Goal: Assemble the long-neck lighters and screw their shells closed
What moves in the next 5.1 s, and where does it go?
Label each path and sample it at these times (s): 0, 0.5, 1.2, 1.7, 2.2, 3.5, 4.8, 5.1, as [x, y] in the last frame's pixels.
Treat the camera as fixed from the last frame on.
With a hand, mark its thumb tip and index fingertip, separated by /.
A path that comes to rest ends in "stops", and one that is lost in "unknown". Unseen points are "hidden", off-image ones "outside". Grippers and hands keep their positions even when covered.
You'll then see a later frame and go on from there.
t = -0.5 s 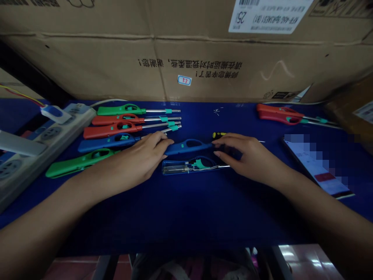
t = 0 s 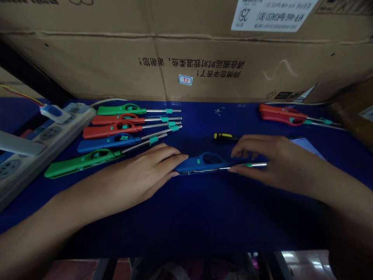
blue lighter shell half: [201, 162] [197, 165] [196, 167] [196, 166] [198, 158] [199, 162] [191, 156] [193, 157]
blue long-neck lighter: [203, 168] [200, 169] [200, 169] [200, 168] [201, 159] [202, 164] [197, 157] [198, 158]
left hand: [174, 173]/[190, 159] [178, 176]/[190, 166] [176, 177]/[187, 169] [178, 176]/[186, 163] [179, 165]/[184, 154] [195, 174]/[203, 158] [190, 158]/[186, 169] [195, 158]/[189, 174]
right hand: [232, 166]/[234, 159] [228, 169]/[221, 169] [225, 168]/[219, 168] [224, 168]/[227, 169] [225, 159]/[220, 155] [212, 172]/[205, 153] [228, 155]/[228, 155] [228, 160]/[226, 160]

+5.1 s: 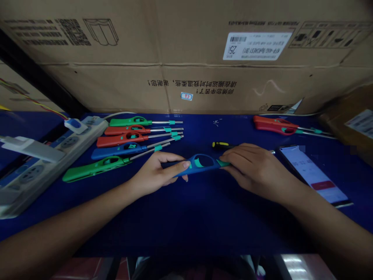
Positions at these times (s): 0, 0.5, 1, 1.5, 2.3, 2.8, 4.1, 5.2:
blue lighter shell half: [193, 163] [192, 165] [193, 161] [192, 160] [176, 149] [187, 157] hidden hidden
blue long-neck lighter: [198, 164] [196, 165] [197, 161] [197, 162] [177, 145] [190, 155] [207, 173] [215, 179]
black and yellow screwdriver: [224, 145] [224, 145] [224, 145] [224, 145] [225, 145] [292, 123] [258, 124] [236, 140]
tiny silver screw: hidden hidden hidden hidden hidden hidden [213, 132] [189, 164]
left hand: [195, 163]/[190, 178] [193, 166]/[190, 178] [193, 166]/[192, 171] [190, 168]/[193, 165] [179, 147]/[183, 142] [185, 164]/[188, 143] [192, 176]/[199, 160] [194, 170]/[196, 166]
right hand: [225, 166]/[223, 166] [222, 166]/[219, 166] [220, 164]/[215, 157] [223, 163]/[216, 157] [225, 147]/[220, 137] [279, 122]/[281, 112] [254, 119]/[255, 118] [248, 125]/[242, 133]

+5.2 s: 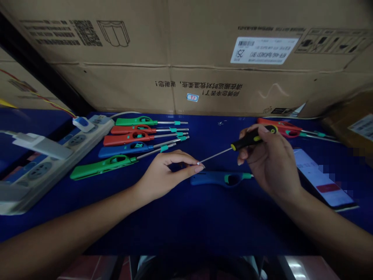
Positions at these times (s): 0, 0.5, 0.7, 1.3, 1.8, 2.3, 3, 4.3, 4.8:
black and yellow screwdriver: [248, 140] [248, 141] [249, 141] [247, 144] [242, 148] [243, 148] [244, 157] [242, 161] [242, 168]
tiny silver screw: [198, 163] [199, 166] [200, 167] [199, 168] [196, 169] [193, 170] [203, 185] hidden hidden
left hand: [203, 169]/[204, 166] [202, 171]/[203, 170] [201, 171]/[203, 170] [200, 172]/[202, 172] [194, 169]/[196, 173] [202, 181]/[201, 165] [210, 193]/[209, 177] stops
right hand: [258, 126]/[251, 133] [258, 127]/[253, 134] [256, 128]/[254, 134] [253, 132]/[249, 135] [246, 142]/[244, 140] [247, 140]/[244, 138] [235, 163]/[236, 139] [229, 174]/[232, 149] [228, 179]/[235, 152]

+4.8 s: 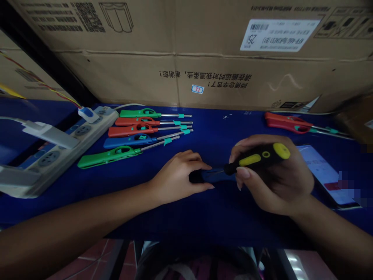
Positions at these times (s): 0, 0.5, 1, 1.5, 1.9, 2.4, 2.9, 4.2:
black and yellow screwdriver: [249, 160] [250, 159] [250, 159] [248, 159] [242, 156] [248, 156] [246, 150] [239, 154]
right hand: [233, 172]/[242, 144] [234, 170]/[244, 143] [234, 171]/[244, 144] [231, 174]/[240, 139] [245, 172]/[252, 123] [240, 166]/[250, 131] [255, 155]/[251, 107] [237, 166]/[239, 128]

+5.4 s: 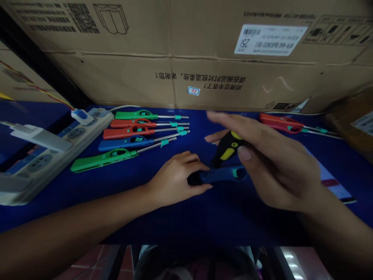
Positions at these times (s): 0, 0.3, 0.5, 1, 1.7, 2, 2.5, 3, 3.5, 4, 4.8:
black and yellow screwdriver: [225, 149] [225, 146] [229, 147] [224, 143] [229, 150] [227, 149] [232, 154] [227, 149] [227, 151] stops
right hand: [236, 153]/[212, 127] [237, 153]/[219, 117] [228, 152]/[219, 126] [232, 148]/[216, 110] [229, 158]/[219, 119] [232, 156]/[217, 114] [228, 162]/[223, 138] [235, 159]/[219, 122] [227, 160]/[218, 130] [230, 162]/[215, 134] [230, 161]/[214, 133]

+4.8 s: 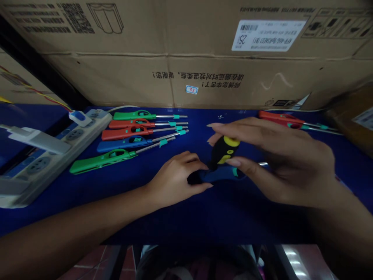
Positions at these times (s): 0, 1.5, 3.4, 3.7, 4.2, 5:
blue long-neck lighter: [225, 173] [225, 173] [202, 175] [203, 173] [206, 160] [208, 160]
black and yellow screwdriver: [223, 152] [226, 151] hidden [230, 141] [230, 139] hidden
left hand: [212, 185]/[210, 171] [212, 185]/[209, 171] [187, 184]/[191, 165] [193, 179]/[195, 170] [199, 160]/[201, 160] [204, 168]/[207, 156]

